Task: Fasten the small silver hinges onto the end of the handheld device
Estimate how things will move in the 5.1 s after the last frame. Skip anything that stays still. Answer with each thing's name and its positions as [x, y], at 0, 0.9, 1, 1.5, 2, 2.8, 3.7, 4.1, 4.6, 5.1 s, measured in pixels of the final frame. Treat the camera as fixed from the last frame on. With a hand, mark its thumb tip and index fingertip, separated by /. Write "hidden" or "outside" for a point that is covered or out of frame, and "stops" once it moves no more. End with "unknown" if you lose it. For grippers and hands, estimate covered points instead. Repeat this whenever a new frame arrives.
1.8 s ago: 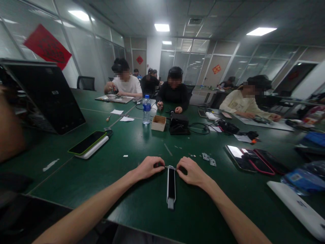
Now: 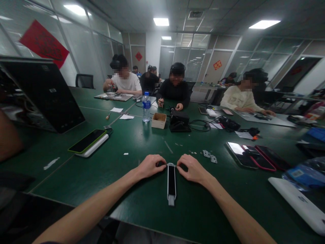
right hand: [179, 168]/[178, 169] [178, 167]/[178, 168] [178, 167]/[179, 167] [206, 150]/[203, 150] [201, 152]/[201, 152] [171, 164]/[170, 162] [169, 164]/[171, 162] [179, 167]/[179, 166] [179, 168]/[178, 167] [178, 168]/[177, 168]

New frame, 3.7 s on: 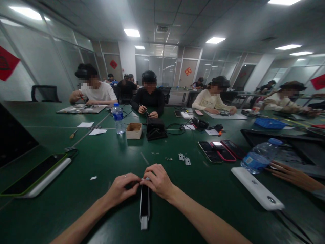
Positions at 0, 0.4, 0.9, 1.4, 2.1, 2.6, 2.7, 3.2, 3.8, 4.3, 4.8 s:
white handheld device with black face: [145, 203] [144, 201] [146, 201] [145, 197] [149, 198] [151, 196] stops
right hand: [141, 181]/[144, 178] [153, 182]/[154, 180] [154, 182]/[153, 181] [154, 182]/[152, 183] [153, 180]/[151, 181] [174, 155]/[175, 153] [182, 151]/[183, 150] [194, 147]/[197, 144] [192, 147]/[196, 142] [194, 149]/[199, 144] [192, 148]/[201, 144]

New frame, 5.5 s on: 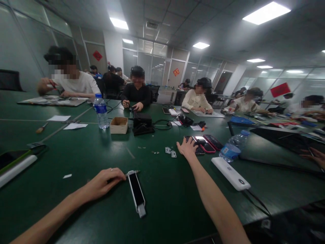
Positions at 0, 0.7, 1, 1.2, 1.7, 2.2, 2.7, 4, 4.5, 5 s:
white handheld device with black face: [136, 192] [137, 190] [137, 191] [137, 191] [137, 192] [136, 192] [136, 193] [129, 192] stops
right hand: [178, 141]/[186, 137] [167, 140]/[165, 135] [143, 165]/[138, 163] [139, 172]/[135, 170] [137, 173]/[134, 171] [138, 173]/[134, 173] [138, 175]/[133, 175] stops

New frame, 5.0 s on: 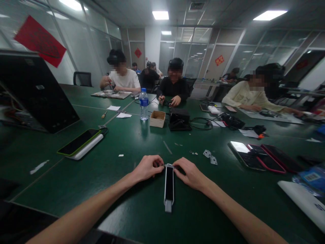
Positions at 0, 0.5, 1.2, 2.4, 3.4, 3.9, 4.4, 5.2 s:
small silver hinge: [207, 154] [207, 154] [207, 154] [207, 154] [207, 154] [214, 149] [213, 148] [208, 147]
right hand: [175, 170]/[173, 169] [175, 170]/[172, 169] [174, 170]/[171, 168] [176, 170]/[175, 168] [181, 163]/[180, 158] [221, 140]/[229, 139] [219, 138]/[228, 136] [215, 138]/[225, 139]

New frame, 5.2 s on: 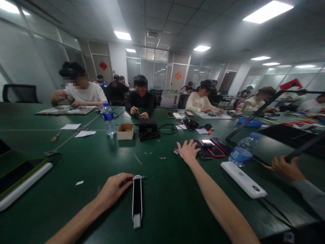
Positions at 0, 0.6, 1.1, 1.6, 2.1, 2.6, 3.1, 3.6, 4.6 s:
small silver hinge: [176, 151] [177, 151] [177, 151] [176, 151] [176, 151] [176, 151] [176, 151] [177, 152] [148, 160]
right hand: [179, 142]/[187, 141] [178, 142]/[188, 140] [179, 142]/[187, 141] [179, 142]/[188, 141] [179, 142]/[187, 141] [179, 142]/[187, 141] [170, 144]/[170, 143] [179, 144]/[178, 143] [151, 157]/[149, 158]

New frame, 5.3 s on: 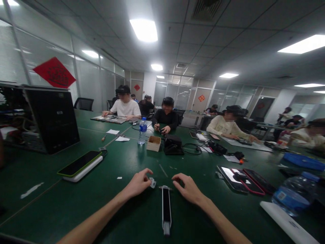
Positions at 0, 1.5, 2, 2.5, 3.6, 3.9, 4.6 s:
white handheld device with black face: [166, 209] [166, 207] [167, 209] [165, 209] [162, 206] stops
left hand: [152, 181]/[153, 176] [155, 189]/[157, 189] [160, 187]/[161, 187] [161, 188]/[162, 190] [156, 185]/[159, 185] [155, 184]/[158, 184] [154, 184]/[158, 184]
right hand: [174, 181]/[171, 181] [173, 189]/[172, 191] [172, 189]/[171, 191] [171, 189]/[172, 191] [172, 189]/[171, 190] [185, 176]/[184, 177] [216, 173]/[217, 173]

